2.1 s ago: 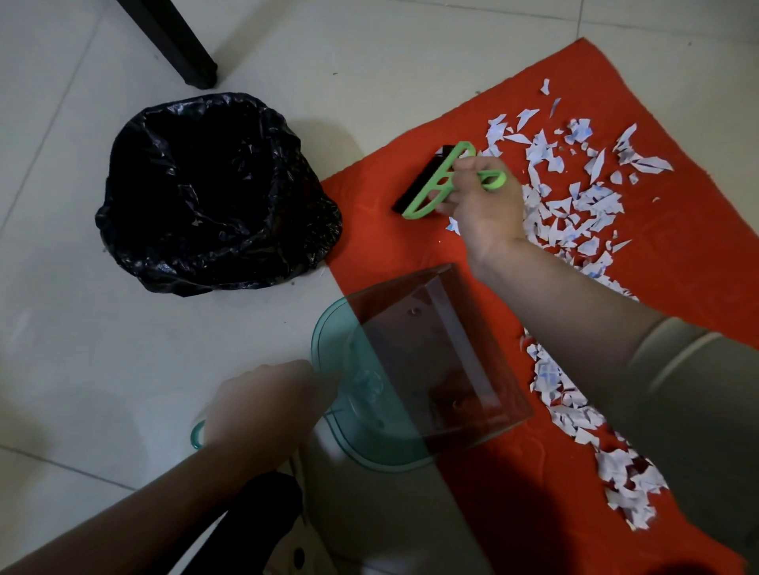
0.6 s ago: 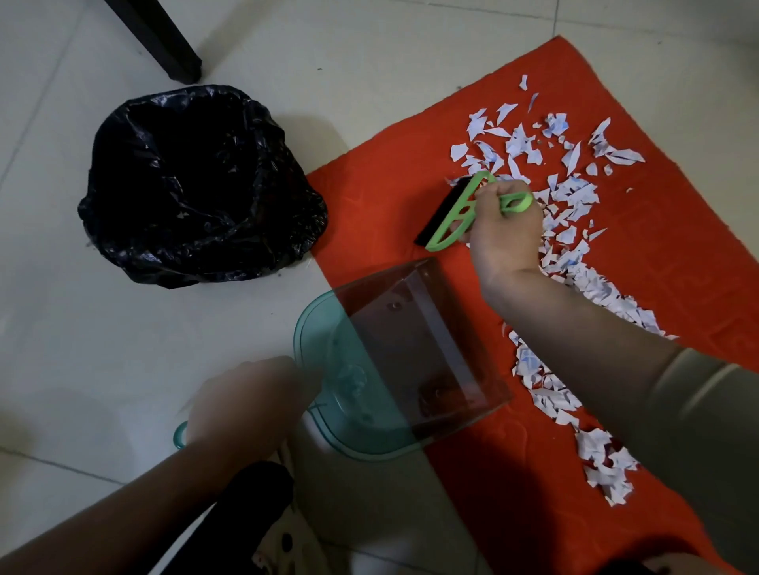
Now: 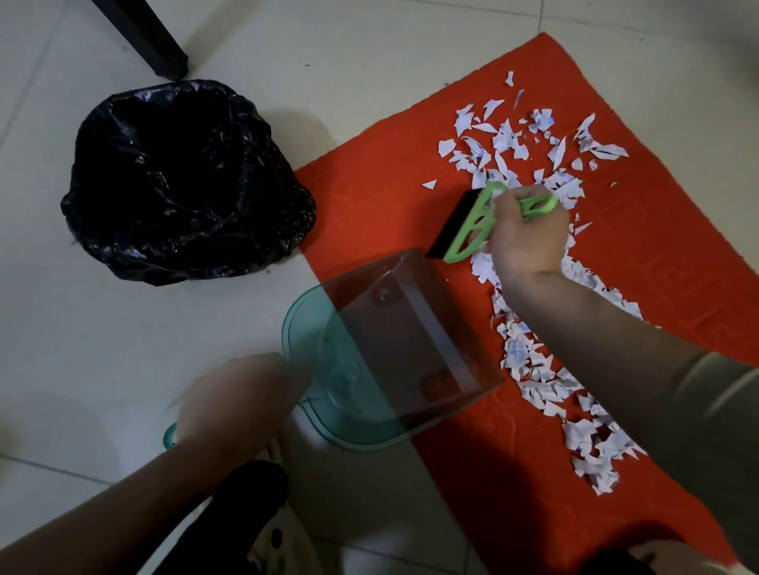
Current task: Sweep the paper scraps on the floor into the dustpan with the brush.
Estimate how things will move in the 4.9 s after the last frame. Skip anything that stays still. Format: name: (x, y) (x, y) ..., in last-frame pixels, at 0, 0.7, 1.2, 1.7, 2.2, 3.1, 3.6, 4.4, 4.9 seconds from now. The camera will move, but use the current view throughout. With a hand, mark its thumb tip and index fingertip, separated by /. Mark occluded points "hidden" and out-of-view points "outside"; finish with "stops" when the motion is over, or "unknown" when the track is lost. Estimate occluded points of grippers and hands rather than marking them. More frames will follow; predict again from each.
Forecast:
green hand brush: (477, 222) (474, 215) (494, 226) (499, 240) (505, 247) (631, 198) (614, 231) (651, 189) (614, 197)
translucent teal dustpan: (379, 352) (376, 356) (375, 355) (376, 352) (365, 351) (423, 304) (451, 283) (449, 271) (448, 266)
pile of white paper scraps: (557, 270) (558, 272) (557, 277) (555, 296) (548, 314) (581, 292) stops
left hand: (309, 351)/(274, 391) (306, 358)/(270, 401) (306, 357)/(271, 399) (307, 355)/(274, 398) (294, 358)/(260, 404) (355, 311)/(328, 354) (383, 292)/(357, 336) (382, 283)/(357, 331) (383, 277)/(361, 324)
right hand: (504, 197)/(497, 200) (503, 186)/(493, 190) (525, 193)/(515, 195) (529, 216)/(515, 212) (531, 228)/(514, 222) (646, 204)/(630, 193) (624, 236)/(602, 229) (658, 205)/(641, 187) (631, 214)/(607, 200)

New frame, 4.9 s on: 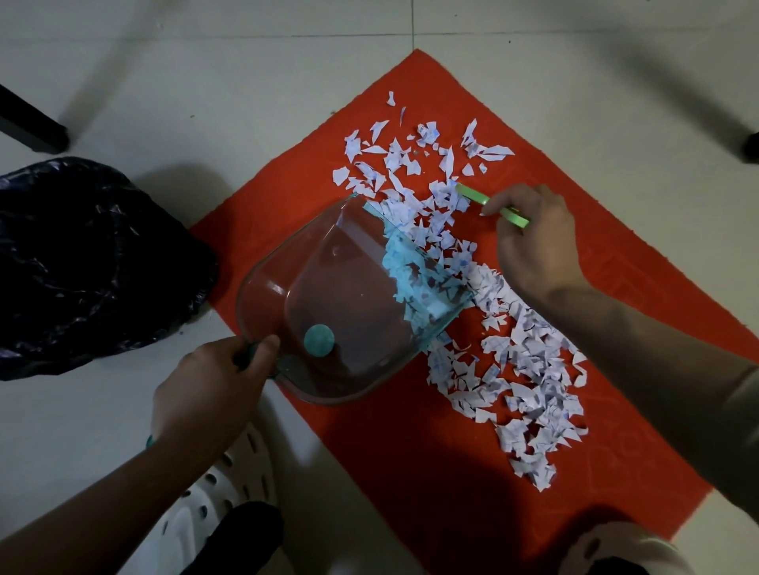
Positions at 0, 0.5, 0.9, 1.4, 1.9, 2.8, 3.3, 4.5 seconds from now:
green hand brush: (489, 204) (487, 183) (509, 138) (503, 139) (474, 143) (446, 119) (434, 128) (390, 85)
translucent teal dustpan: (342, 301) (341, 296) (344, 284) (350, 266) (348, 263) (336, 265) (327, 261) (307, 261)
pile of white paper scraps: (472, 296) (472, 295) (475, 291) (478, 279) (477, 276) (470, 281) (466, 273) (455, 275)
left hand: (274, 326)/(260, 379) (275, 321)/(259, 374) (280, 309)/(274, 355) (291, 290)/(284, 333) (288, 288)/(280, 330) (274, 292)/(271, 330) (263, 288)/(262, 329) (246, 290)/(235, 340)
right hand: (507, 217)/(483, 208) (505, 196)/(481, 185) (513, 148)/(505, 140) (509, 136)/(499, 142) (486, 133)/(472, 143) (453, 119)/(439, 125) (446, 122)/(431, 130) (401, 73)/(389, 79)

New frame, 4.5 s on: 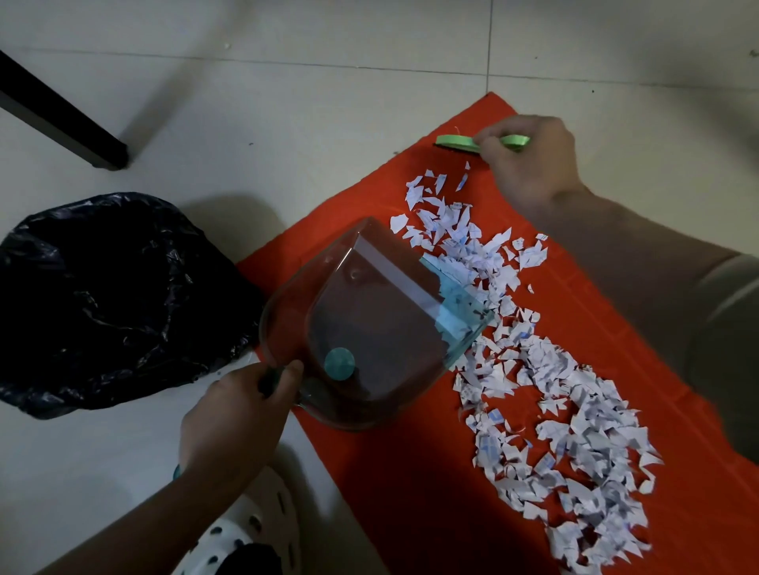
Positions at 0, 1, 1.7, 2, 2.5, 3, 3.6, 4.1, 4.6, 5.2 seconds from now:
green hand brush: (472, 143) (489, 177) (479, 178) (462, 128) (453, 157) (472, 199) (482, 201) (480, 238) (481, 282) (495, 293)
translucent teal dustpan: (363, 325) (361, 328) (357, 329) (359, 333) (356, 339) (350, 345) (353, 351) (355, 365) (356, 384) (354, 398)
pile of white paper scraps: (529, 368) (529, 373) (528, 372) (530, 374) (527, 377) (526, 388) (530, 392) (534, 405) (555, 427) (552, 433)
left hand: (297, 353)/(281, 406) (295, 355)/(277, 410) (292, 356)/(271, 411) (294, 361)/(274, 414) (291, 368)/(267, 423) (285, 373)/(262, 428) (286, 378)/(263, 432) (286, 392)/(264, 445) (284, 409)/(263, 465) (280, 423)/(258, 479)
right hand: (488, 134)/(471, 137) (501, 149)/(494, 155) (488, 148)/(479, 153) (478, 118)/(462, 121) (469, 138)/(457, 143) (486, 173)/(477, 176) (500, 177)/(487, 183) (488, 216)/(480, 222) (484, 261)/(476, 267) (504, 270)/(496, 276)

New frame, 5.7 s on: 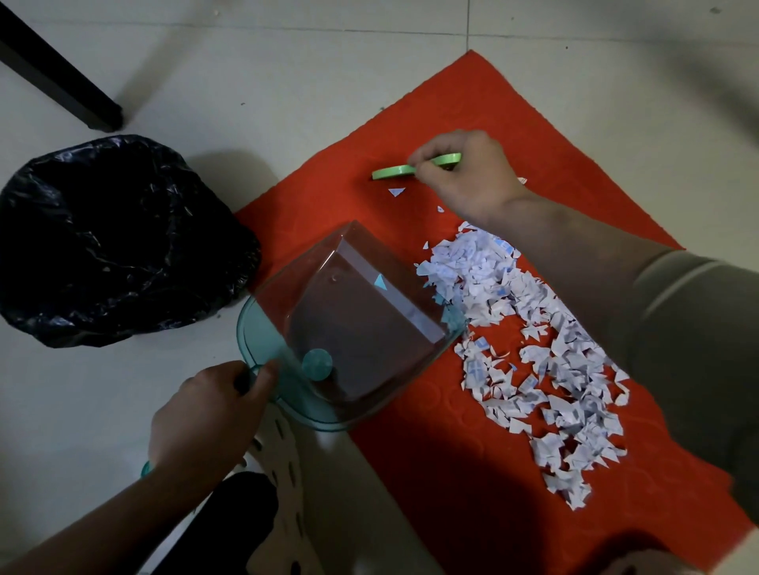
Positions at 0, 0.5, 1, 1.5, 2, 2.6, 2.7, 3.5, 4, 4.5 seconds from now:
green hand brush: (408, 170) (427, 183) (442, 198) (427, 223) (423, 256) (466, 254) (463, 238) (503, 229) (541, 231) (541, 169)
translucent teal dustpan: (342, 328) (326, 329) (324, 336) (311, 354) (308, 359) (332, 355) (337, 356) (377, 347) (381, 343) (383, 338)
pile of white paper scraps: (528, 344) (523, 342) (523, 344) (522, 350) (519, 357) (533, 348) (533, 347) (549, 349) stops
left hand: (273, 350)/(255, 401) (259, 351)/(239, 404) (257, 361)/(238, 413) (237, 381)/(217, 433) (227, 386)/(204, 435) (259, 376)/(237, 424) (267, 376)/(245, 425) (306, 366)/(288, 412) (310, 365)/(296, 404) (316, 359)/(302, 401)
right hand: (417, 161)/(406, 164) (438, 168)/(430, 176) (456, 184)/(445, 191) (430, 203)/(424, 210) (419, 235)/(420, 244) (475, 234)/(467, 242) (477, 221)/(465, 227) (520, 221)/(505, 224) (557, 217)/(540, 227) (567, 160)/(546, 160)

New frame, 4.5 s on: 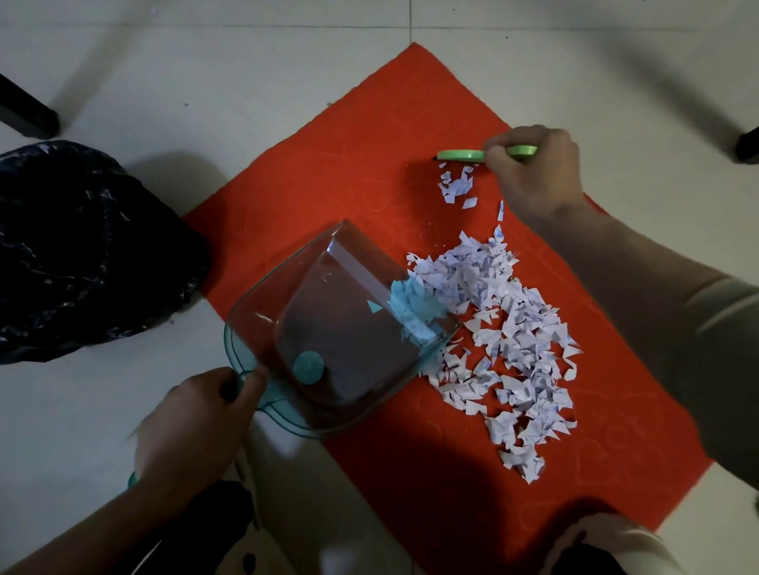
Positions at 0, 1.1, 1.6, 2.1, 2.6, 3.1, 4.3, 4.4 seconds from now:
green hand brush: (474, 157) (484, 156) (478, 164) (476, 193) (475, 226) (457, 208) (500, 216) (502, 193)
translucent teal dustpan: (332, 331) (329, 330) (329, 330) (320, 329) stops
left hand: (263, 356)/(252, 399) (257, 354)/(248, 397) (256, 354)/(247, 395) (247, 356)/(236, 403) (242, 359)/(228, 410) (240, 359)/(230, 406) (248, 357)/(238, 402) (249, 359)/(240, 401)
right hand: (496, 146)/(479, 148) (507, 139)/(493, 147) (500, 138)/(490, 150) (485, 161)/(490, 174) (480, 197)/(485, 208) (464, 187)/(459, 201) (517, 187)/(513, 206) (521, 175)/(507, 184)

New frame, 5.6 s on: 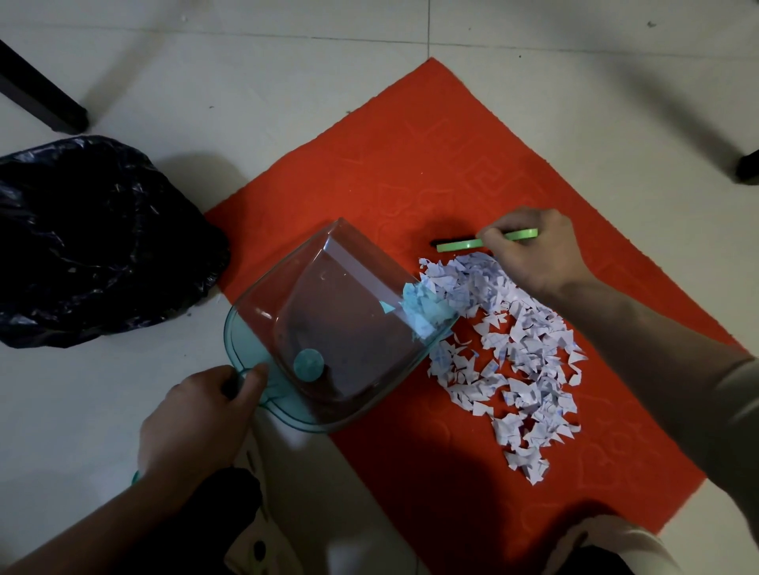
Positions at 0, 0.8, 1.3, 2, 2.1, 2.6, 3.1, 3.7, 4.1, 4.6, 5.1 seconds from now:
green hand brush: (477, 243) (446, 241) (424, 251) (440, 280) (436, 275) (442, 294) (426, 309) (454, 354) (457, 352) (470, 356) (512, 356)
translucent teal dustpan: (331, 327) (312, 367) (288, 370) (290, 374) (290, 375) (299, 372) (307, 386) (317, 382) (320, 381) (329, 382) (344, 375)
pile of white paper scraps: (504, 344) (497, 357) (487, 356) (494, 370) (492, 370) (503, 374) (502, 373) (509, 366) (510, 363) (511, 358) (515, 364)
left hand: (261, 352)/(246, 401) (228, 395)/(216, 443) (207, 399)/(190, 444) (209, 402)/(190, 447) (210, 404)/(192, 447) (221, 398)/(205, 443) (227, 410)/(218, 440) (239, 407)/(225, 445) (243, 405)/(235, 435) (250, 405)/(240, 438) (268, 394)/(241, 445)
right hand: (487, 231)/(478, 242) (456, 217)/(448, 233) (436, 220)/(447, 221) (455, 245)/(446, 259) (452, 242)/(440, 256) (457, 269)/(447, 280) (449, 301)/(433, 293) (477, 343)/(460, 337) (478, 341)/(462, 339) (486, 348)/(472, 345) (533, 344)/(522, 333)

